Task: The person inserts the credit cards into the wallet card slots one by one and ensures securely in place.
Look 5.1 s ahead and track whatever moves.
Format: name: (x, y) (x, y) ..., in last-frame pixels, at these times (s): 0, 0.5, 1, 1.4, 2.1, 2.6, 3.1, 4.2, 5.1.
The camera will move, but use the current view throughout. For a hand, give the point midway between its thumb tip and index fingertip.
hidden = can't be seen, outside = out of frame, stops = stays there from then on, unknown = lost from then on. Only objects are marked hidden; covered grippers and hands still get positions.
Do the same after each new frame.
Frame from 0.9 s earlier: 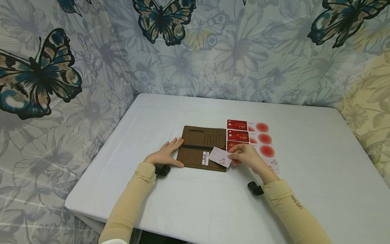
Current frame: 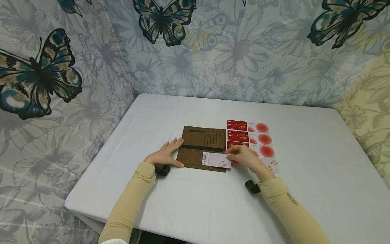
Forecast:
pale pink floral card: (219, 160) (218, 160) (218, 159) (218, 160) (217, 160) (216, 159) (214, 159) (211, 159) (210, 159)
right hand: (231, 156) (229, 155) (227, 156) (227, 156) (232, 162) (230, 159) (224, 160) (222, 163) (220, 164)

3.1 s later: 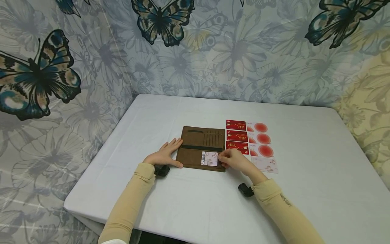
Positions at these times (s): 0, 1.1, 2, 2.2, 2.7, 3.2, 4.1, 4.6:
right hand: (223, 160) (221, 163) (219, 164) (219, 164) (219, 166) (233, 168) (276, 160) (283, 161)

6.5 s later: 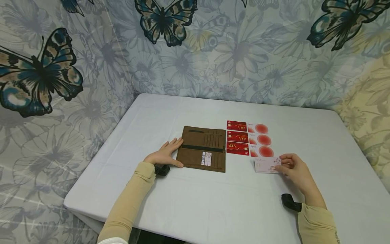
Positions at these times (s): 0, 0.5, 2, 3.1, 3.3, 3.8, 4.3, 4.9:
pale pink floral card: (268, 165) (260, 162) (224, 155) (221, 160) (221, 160) stops
right hand: (284, 162) (276, 157) (238, 156) (233, 158) (232, 157) (229, 158) (233, 163) (231, 163)

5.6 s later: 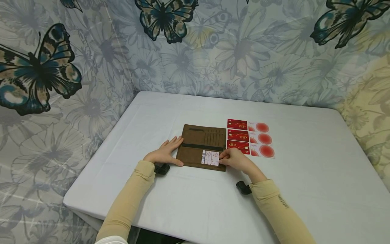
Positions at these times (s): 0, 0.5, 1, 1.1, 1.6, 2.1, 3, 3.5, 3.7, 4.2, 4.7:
right hand: (225, 162) (224, 161) (225, 162) (225, 163) (223, 163) (222, 163) (225, 165) (246, 149) (251, 146) (251, 146) (251, 149)

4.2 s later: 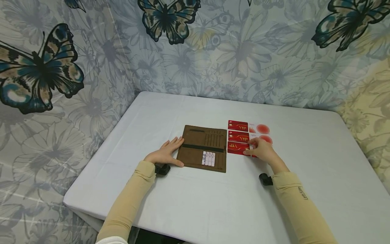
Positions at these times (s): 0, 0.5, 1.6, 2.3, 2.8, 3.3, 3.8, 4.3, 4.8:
red VIP card: (239, 148) (240, 150) (242, 152) (231, 155) (228, 160) (227, 163) (225, 161) stops
right hand: (252, 148) (252, 151) (257, 148) (245, 153) (242, 159) (240, 160) (236, 158) (234, 158) (237, 159)

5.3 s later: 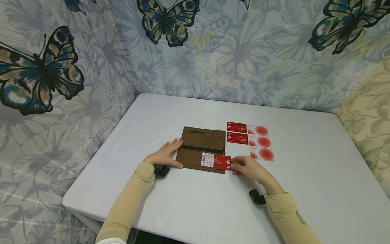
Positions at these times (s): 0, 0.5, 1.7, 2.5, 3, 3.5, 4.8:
right hand: (236, 166) (233, 164) (226, 162) (222, 163) (222, 165) (222, 167) (279, 151)

